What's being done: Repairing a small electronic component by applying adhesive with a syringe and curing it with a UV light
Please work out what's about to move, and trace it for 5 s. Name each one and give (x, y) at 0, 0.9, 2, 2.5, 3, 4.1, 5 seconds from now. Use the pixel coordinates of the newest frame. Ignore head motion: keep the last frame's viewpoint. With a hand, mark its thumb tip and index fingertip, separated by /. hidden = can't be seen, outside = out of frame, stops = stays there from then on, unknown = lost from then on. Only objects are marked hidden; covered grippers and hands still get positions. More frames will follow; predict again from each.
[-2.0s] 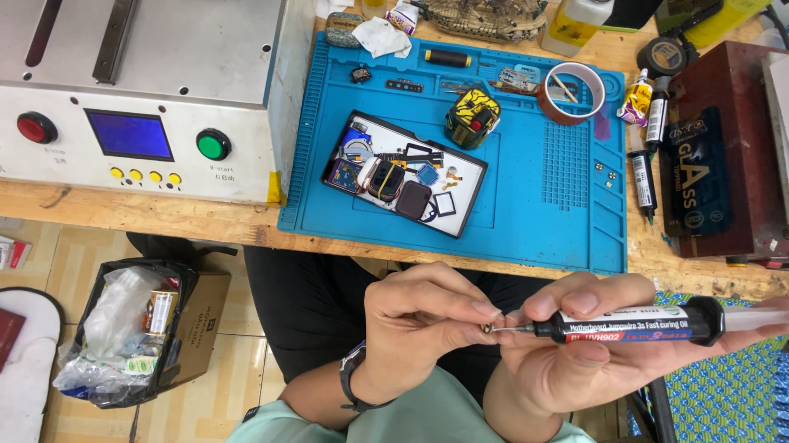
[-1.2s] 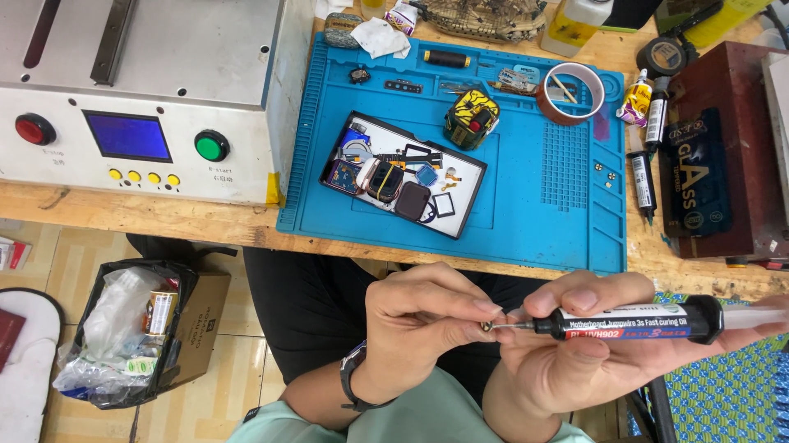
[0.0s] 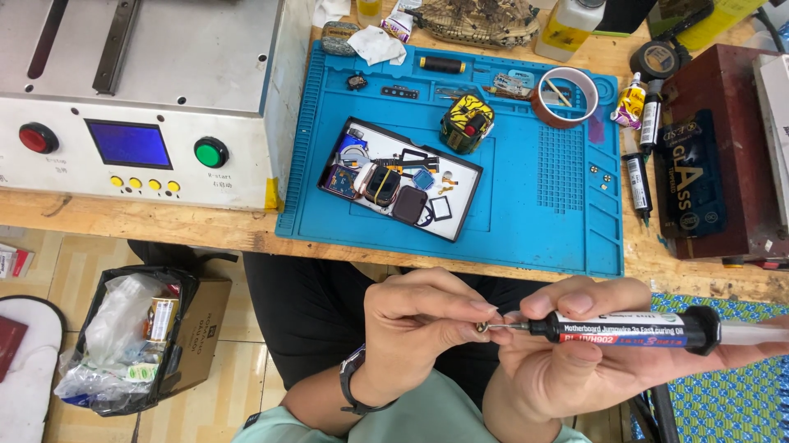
black adhesive syringe with red and blue label: (631, 331) (630, 334) (624, 344) (624, 347) (624, 350) (617, 351) (612, 350)
tiny round metal component: (481, 327) (474, 327) (465, 330) (464, 329) (471, 337) (470, 338) (461, 337)
left hand: (485, 332)/(484, 312) (485, 335)/(474, 313) (472, 340)/(460, 315) (471, 340)/(463, 316) (482, 354)/(468, 324) (478, 353)/(467, 327) (471, 355)/(456, 324)
right hand: (589, 333)/(756, 352) (586, 351)/(745, 355) (574, 358)/(729, 368) (576, 360)/(734, 375) (595, 373)/(700, 354) (605, 378)/(609, 314) (662, 378)/(557, 330)

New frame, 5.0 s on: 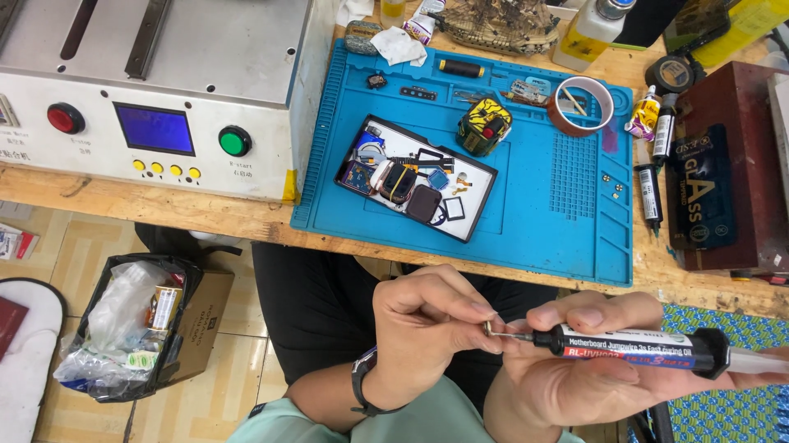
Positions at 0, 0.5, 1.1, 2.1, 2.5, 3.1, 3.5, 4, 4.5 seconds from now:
black adhesive syringe with red and blue label: (639, 348) (641, 351) (642, 355) (640, 352) (636, 347) (635, 344) (675, 336) (599, 229) (609, 242)
tiny round metal component: (488, 329) (490, 330) (488, 335) (489, 339) (487, 337) (491, 338) (475, 333) (412, 262) (418, 234)
left hand: (498, 346)/(483, 316) (500, 344)/(486, 318) (495, 348)/(483, 321) (501, 354)/(486, 327) (500, 354)/(484, 327) (502, 351)/(489, 325) (473, 341)/(481, 327) (419, 268)/(415, 260) (427, 236)/(418, 223)
right hand: (688, 376)/(583, 326) (666, 375)/(596, 323) (685, 387)/(586, 332) (713, 397)/(588, 347) (684, 379)/(758, 350) (659, 372)/(774, 379) (696, 358)/outside (600, 247)/(612, 195) (477, 131)/(470, 102)

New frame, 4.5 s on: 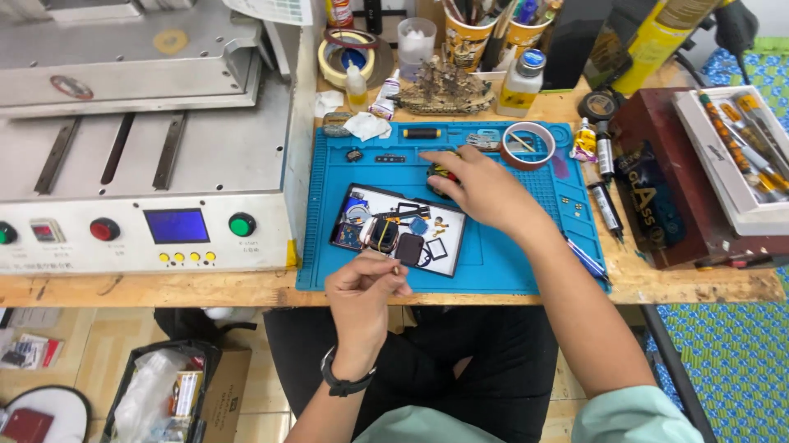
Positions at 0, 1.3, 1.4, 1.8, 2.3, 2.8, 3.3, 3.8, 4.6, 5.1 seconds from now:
tiny round metal component: (397, 271) (414, 248) stops
yellow and dark green UV lamp: (444, 178) (430, 197) (435, 197) (441, 203) stops
left hand: (405, 271)/(395, 261) (426, 252)/(415, 249) stops
right hand: (432, 178)/(423, 156) (459, 180)/(417, 189) (463, 179)/(420, 189) stops

